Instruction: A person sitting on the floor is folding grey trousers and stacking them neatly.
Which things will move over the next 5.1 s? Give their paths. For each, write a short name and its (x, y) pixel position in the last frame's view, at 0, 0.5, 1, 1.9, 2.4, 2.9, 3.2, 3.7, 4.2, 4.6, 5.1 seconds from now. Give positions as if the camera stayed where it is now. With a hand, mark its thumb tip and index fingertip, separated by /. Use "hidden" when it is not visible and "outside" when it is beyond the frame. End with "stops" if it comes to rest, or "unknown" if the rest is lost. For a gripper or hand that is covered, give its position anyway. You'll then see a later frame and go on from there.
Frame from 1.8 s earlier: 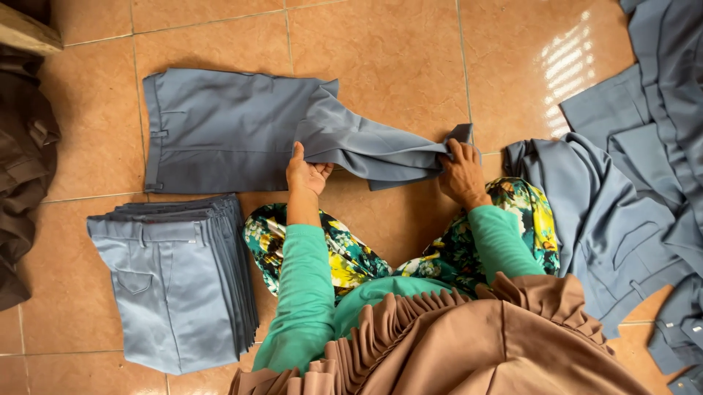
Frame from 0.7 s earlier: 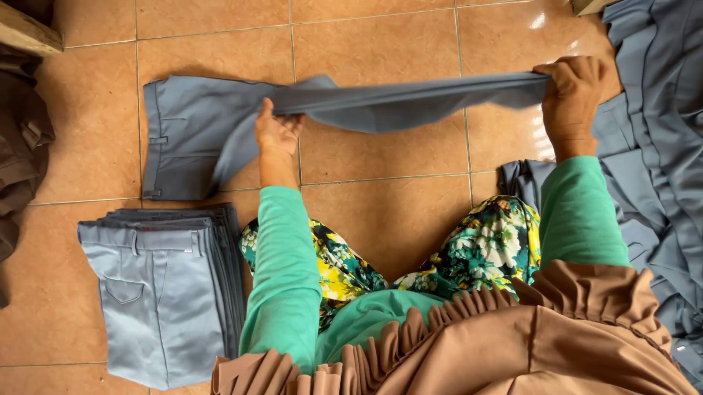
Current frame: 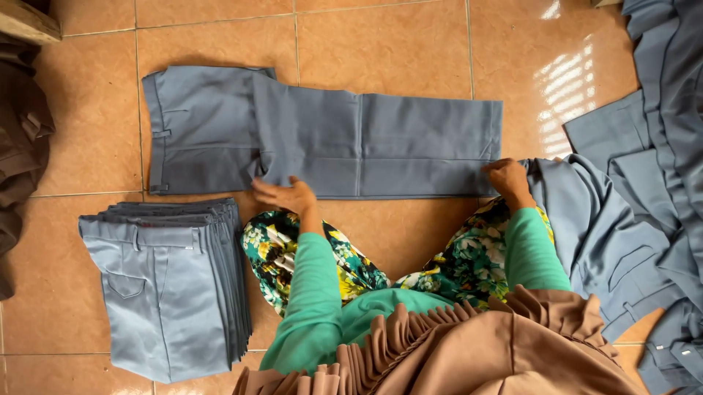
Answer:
grey trousers with flap pocket: (313, 138) (318, 133) (321, 134) (336, 135) (351, 137) (324, 139) (326, 136) (380, 140) (369, 153) (374, 148) (384, 142)
left hand: (293, 177)/(261, 184) (354, 188)/(356, 188) (360, 197)/(357, 194) (381, 194)/(384, 172) (422, 176)/(427, 166) (335, 170)/(331, 169) (333, 184)/(326, 167) (388, 207)/(385, 180) (431, 227)/(425, 226) (395, 223)/(398, 224) (335, 182)/(328, 179)
right hand: (493, 173)/(484, 168) (485, 171)/(496, 151) (485, 167)/(496, 147) (544, 140)/(535, 135) (471, 115)/(484, 109) (439, 163)/(449, 149) (449, 176)/(464, 161) (489, 158)/(497, 130) (373, 185)/(376, 157) (404, 207)/(402, 178) (404, 207)/(406, 174)

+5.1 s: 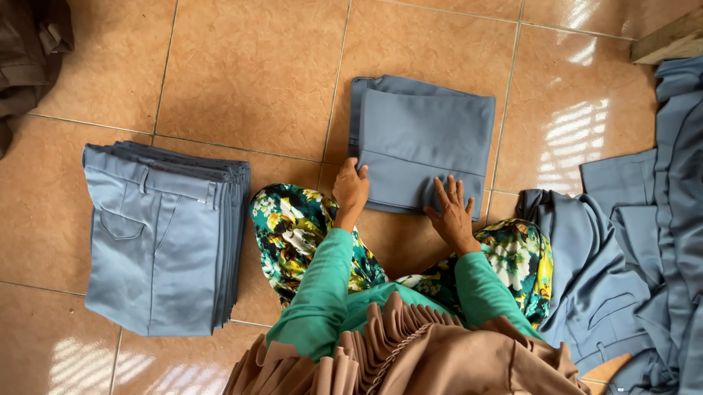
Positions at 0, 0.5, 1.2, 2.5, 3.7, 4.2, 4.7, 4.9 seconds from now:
grey trousers with flap pocket: (423, 143) (417, 150) (385, 145) (441, 127) (425, 160) (423, 158) (170, 172) (160, 232)
left hand: (363, 169)/(356, 164) (373, 184)/(349, 173) (425, 150)/(392, 127) (349, 161)/(352, 155) (407, 209)/(383, 206) (366, 203)/(368, 190) (154, 305)/(124, 283) (169, 320)/(143, 316)
right hand: (426, 211)/(437, 180) (424, 224)/(438, 185) (426, 214)/(426, 216) (468, 209)/(483, 202) (483, 183)/(477, 194) (493, 140)/(492, 144) (222, 115)/(224, 98) (196, 188)/(210, 171)

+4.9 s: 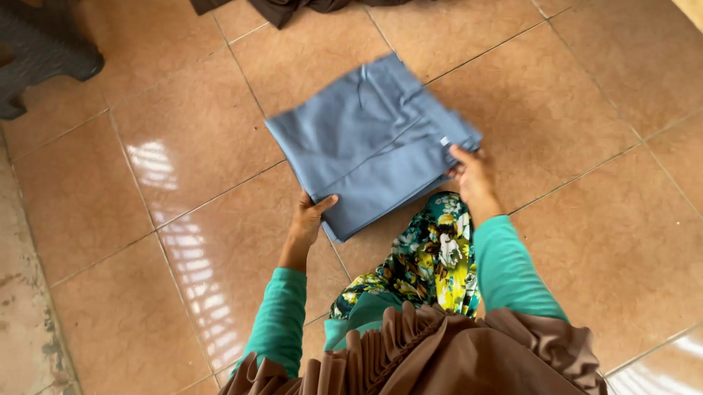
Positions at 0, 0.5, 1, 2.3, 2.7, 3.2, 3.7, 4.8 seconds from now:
left hand: (340, 200)/(323, 179) (330, 202)/(300, 183) (393, 156)/(390, 131) (546, 223)/(552, 203) (586, 286)/(592, 268) outside outside outside
right hand: (455, 145)/(467, 143) (439, 167)/(453, 162) (428, 149)/(434, 125) (552, 232)/(578, 217) (603, 302)/(629, 298) outside outside outside

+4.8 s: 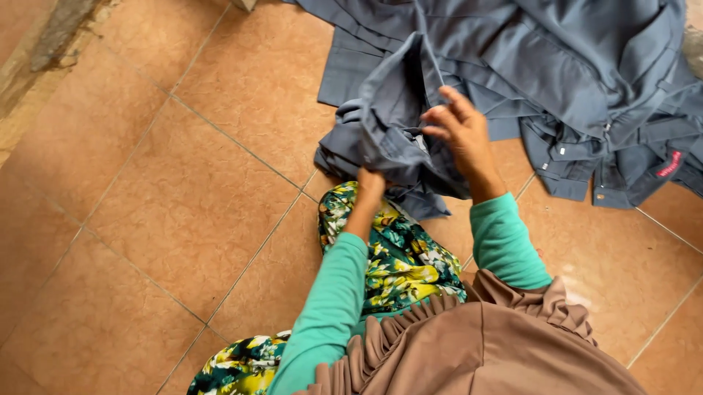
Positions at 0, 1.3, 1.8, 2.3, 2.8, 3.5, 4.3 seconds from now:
grey trousers with slit pocket: (395, 137) (344, 127) (302, 160) (291, 173) (249, 188) (273, 175) (259, 247)
left hand: (390, 171)/(382, 166) (274, 135)/(279, 129) (189, 239)/(204, 221) (216, 257)/(202, 265) (154, 300)/(163, 300) (201, 279)/(199, 288) (170, 382)/(193, 383)
right hand: (437, 110)/(443, 93) (382, 71)/(377, 72) (262, 225)/(246, 225) (304, 227)/(289, 212) (264, 176)/(249, 181) (283, 179)/(266, 170) (292, 265)/(254, 253)

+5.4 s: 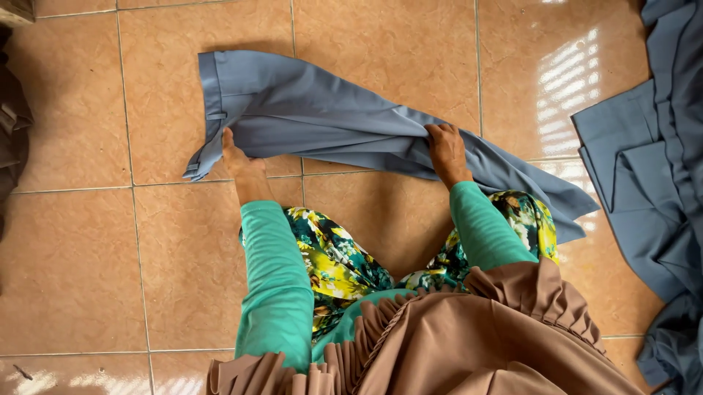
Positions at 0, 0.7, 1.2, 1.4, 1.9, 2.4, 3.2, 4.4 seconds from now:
grey trousers with slit pocket: (379, 134) (296, 145) (303, 143) (319, 152) (328, 150) (327, 142) (335, 149) (379, 156)
left hand: (216, 113)/(224, 142) (165, 183)/(186, 196) (232, 182)/(214, 195) (344, 179)/(343, 170) (369, 199)/(367, 174) (348, 187)/(348, 183) (359, 199)/(354, 195) (428, 217)/(441, 182)
right hand: (428, 135)/(423, 128) (376, 138)/(370, 120) (470, 159)/(498, 141) (505, 158)/(531, 141) (522, 82)/(548, 42) (525, 146)/(533, 131) (505, 139)/(534, 133) (570, 104)/(567, 83)

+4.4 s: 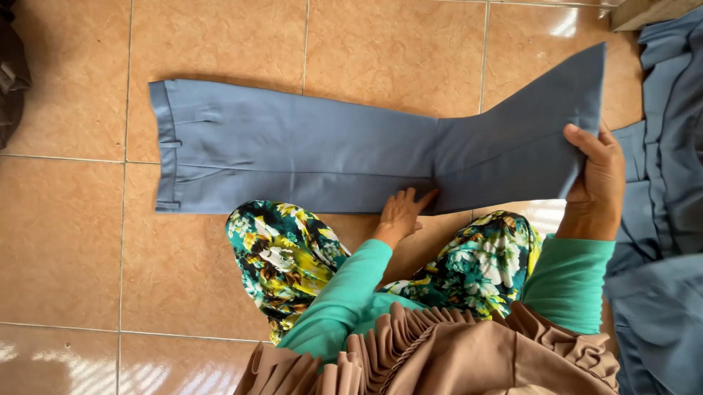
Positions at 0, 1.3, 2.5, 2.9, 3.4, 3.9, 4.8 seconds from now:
grey trousers with slit pocket: (379, 157) (309, 158) (302, 158) (305, 158) (304, 158) (369, 147) (361, 145)
left hand: (417, 222)/(434, 190) (322, 181)/(311, 180) (331, 155)/(321, 152) (323, 169)/(314, 173) (317, 190)/(311, 175) (369, 208)/(373, 176) (402, 228)/(404, 227)
right hand: (573, 132)/(573, 111) (440, 177)/(448, 169) (433, 184)/(443, 173) (434, 185)/(445, 174) (426, 184)/(441, 184) (479, 155)/(481, 146) (388, 189)/(385, 165)

